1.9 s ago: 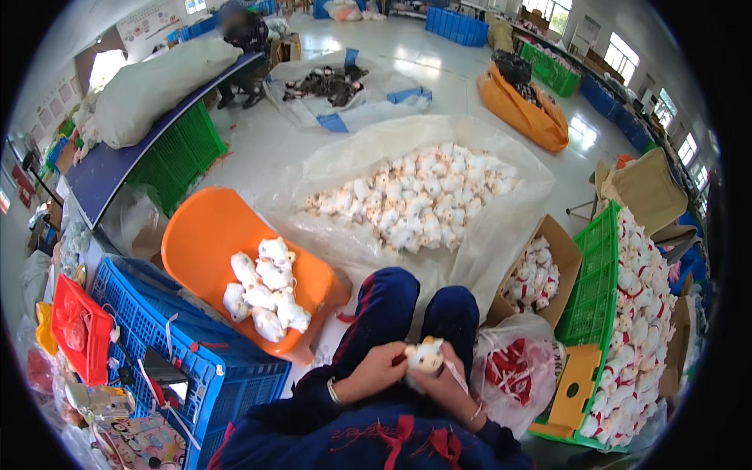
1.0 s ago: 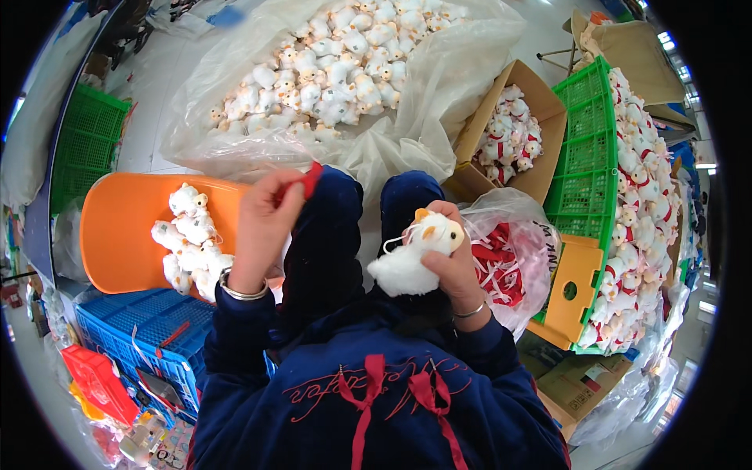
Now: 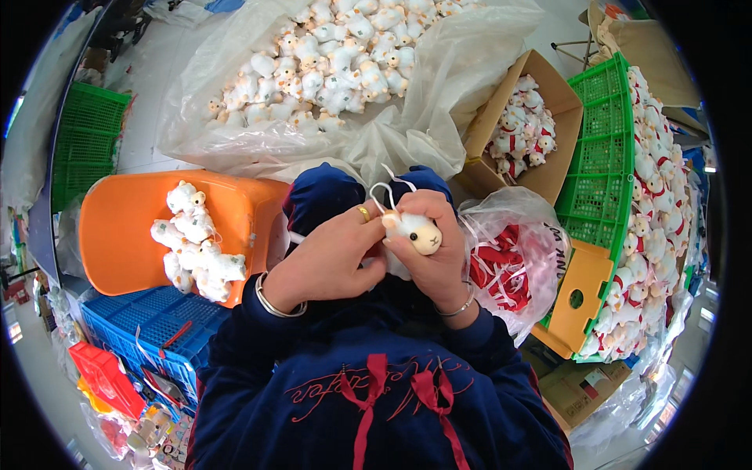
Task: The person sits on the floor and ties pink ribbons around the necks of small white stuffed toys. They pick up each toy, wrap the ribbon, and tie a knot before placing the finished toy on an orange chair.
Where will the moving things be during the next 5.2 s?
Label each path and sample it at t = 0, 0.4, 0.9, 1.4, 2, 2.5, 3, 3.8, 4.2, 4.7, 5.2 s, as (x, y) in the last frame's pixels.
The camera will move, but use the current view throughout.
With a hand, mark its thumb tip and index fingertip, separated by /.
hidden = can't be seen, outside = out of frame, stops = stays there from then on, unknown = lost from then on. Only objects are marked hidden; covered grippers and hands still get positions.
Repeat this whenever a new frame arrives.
white plush alpaca toy: (409, 239) (376, 220) (382, 214) (388, 214) (380, 218) (383, 216) (388, 216) stops
red cape with pink ribbon ties: (391, 188) (407, 207) (408, 210) (416, 223) (405, 223) (402, 220) (404, 214) (395, 203) (393, 193) (400, 198) (395, 200)
left hand: (388, 260)/(392, 237) (382, 243)/(383, 206) (390, 227)/(366, 217) (389, 233)/(363, 219) (356, 220)/(354, 215) (367, 224)/(358, 220) (380, 219)/(375, 217) (397, 209)/(400, 202) (399, 208)/(397, 203) (391, 204)/(387, 203) (384, 207)/(387, 201)
right hand: (386, 242)/(404, 208) (428, 194)/(409, 172) (410, 206)/(416, 203) (424, 212)/(425, 216) (387, 234)/(402, 225) (400, 223)/(411, 222) (404, 218)/(406, 215) (394, 212)/(393, 208) (400, 197)/(396, 183) (463, 164)/(462, 163) (418, 200)/(416, 207)

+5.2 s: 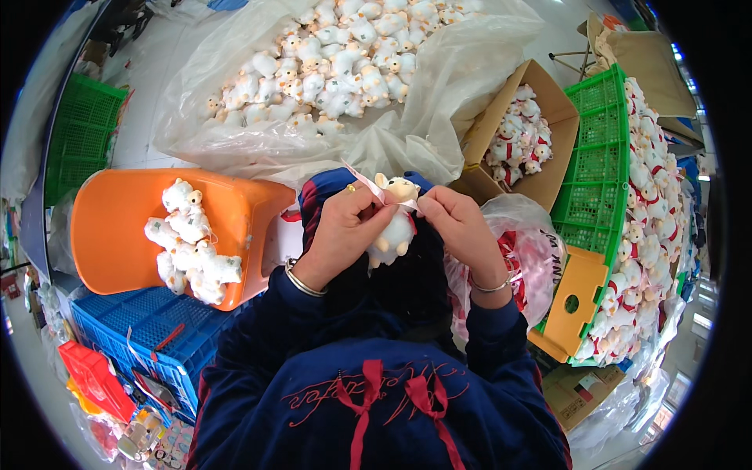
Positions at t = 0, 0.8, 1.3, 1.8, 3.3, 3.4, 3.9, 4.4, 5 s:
red cape with pink ribbon ties: (397, 204) (396, 208) (386, 207) (390, 213) (381, 225) (379, 226) (381, 223) (383, 221) (392, 215)
left hand: (386, 211)/(388, 205) (390, 205)/(387, 200) (388, 211)/(389, 204) (389, 221)/(391, 210) (325, 198)/(334, 207) (358, 226)/(360, 229) (382, 235)/(378, 244) (378, 230)/(376, 238) (387, 220)/(394, 224)
right hand: (420, 204)/(417, 212) (402, 220)/(399, 222) (393, 205)/(394, 195) (408, 214)/(410, 211) (404, 219)/(412, 227) (404, 218)/(410, 226) (406, 219)/(406, 216) (407, 223)/(411, 222) (401, 219)/(409, 219)

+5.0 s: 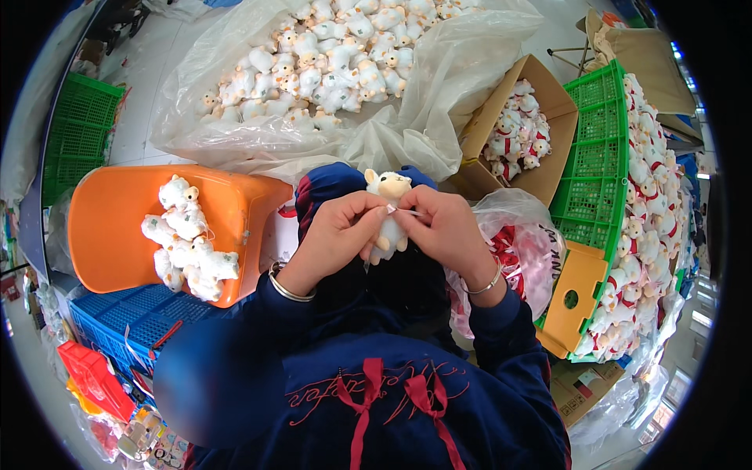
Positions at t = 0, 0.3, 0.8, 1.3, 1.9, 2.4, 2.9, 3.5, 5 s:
red cape with pink ribbon ties: (390, 209) (392, 213) (404, 212) (402, 208) (408, 211) (406, 212) (409, 214) (407, 215) (403, 217)
left hand: (385, 213)/(392, 218) (388, 213)/(393, 218) (398, 219)/(390, 225) (399, 216)/(402, 213) (401, 214)/(403, 213) (402, 219)/(405, 217) (398, 216)/(398, 216) stops
right hand: (400, 213)/(407, 213) (392, 219)/(397, 214) (405, 214)/(408, 213) (407, 210)/(408, 212) (408, 222)/(403, 204) (411, 213)/(412, 215) (419, 200)/(419, 206) (434, 192)/(424, 200) (399, 225)/(408, 237)

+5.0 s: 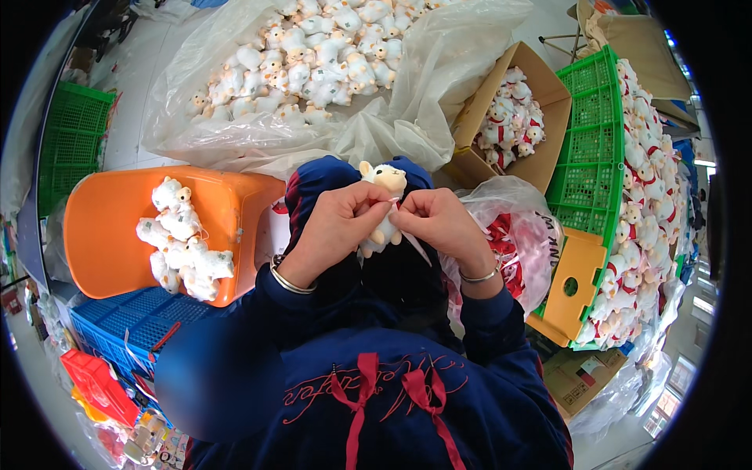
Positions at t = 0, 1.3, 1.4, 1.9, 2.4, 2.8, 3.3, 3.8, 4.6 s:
right hand: (391, 216)/(401, 228) (398, 208)/(399, 198) (403, 209)/(398, 200) (400, 212)/(393, 203) (401, 206)/(400, 201) (402, 209)/(403, 204) (403, 216)/(400, 212) (396, 203)/(394, 195) (398, 195)/(398, 196)

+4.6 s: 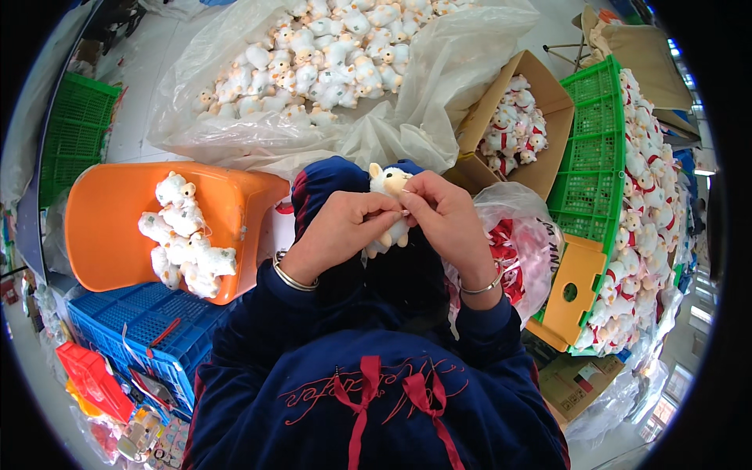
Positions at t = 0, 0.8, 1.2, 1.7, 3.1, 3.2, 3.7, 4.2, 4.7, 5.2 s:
red cape with pink ribbon ties: (403, 213) (393, 202) stops
left hand: (396, 217)/(398, 213) (391, 202)/(393, 204) (389, 202)/(393, 205) (388, 201)/(393, 204) (387, 207)/(387, 207) stops
right hand: (405, 196)/(405, 198) (401, 203)/(399, 199) (402, 213)/(398, 209) stops

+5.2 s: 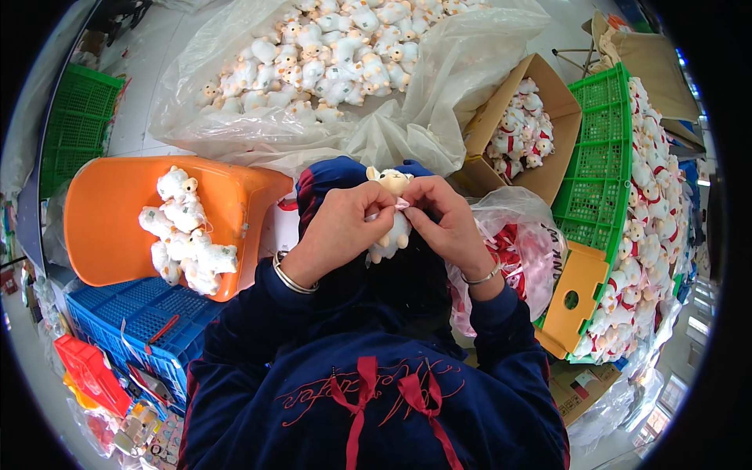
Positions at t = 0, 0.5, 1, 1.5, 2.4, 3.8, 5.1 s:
white plush alpaca toy: (389, 213) (389, 214) (391, 214) (391, 216) (385, 217) (385, 216) (398, 228)
red cape with pink ribbon ties: (401, 204) (395, 210) (394, 209) (397, 214) (385, 223) (384, 222) (396, 243)
left hand: (391, 212)/(387, 209) (389, 217)/(381, 215) (378, 211)/(373, 213) (379, 216)/(376, 210) (375, 231)/(368, 219) (387, 236)/(369, 219) (393, 257)/(381, 244)
right hand: (406, 212)/(405, 196) (405, 215)/(406, 201) (410, 215)/(412, 202) (425, 208)/(423, 198) (400, 232)/(402, 217) (400, 219)/(400, 220) (413, 231)/(412, 238)

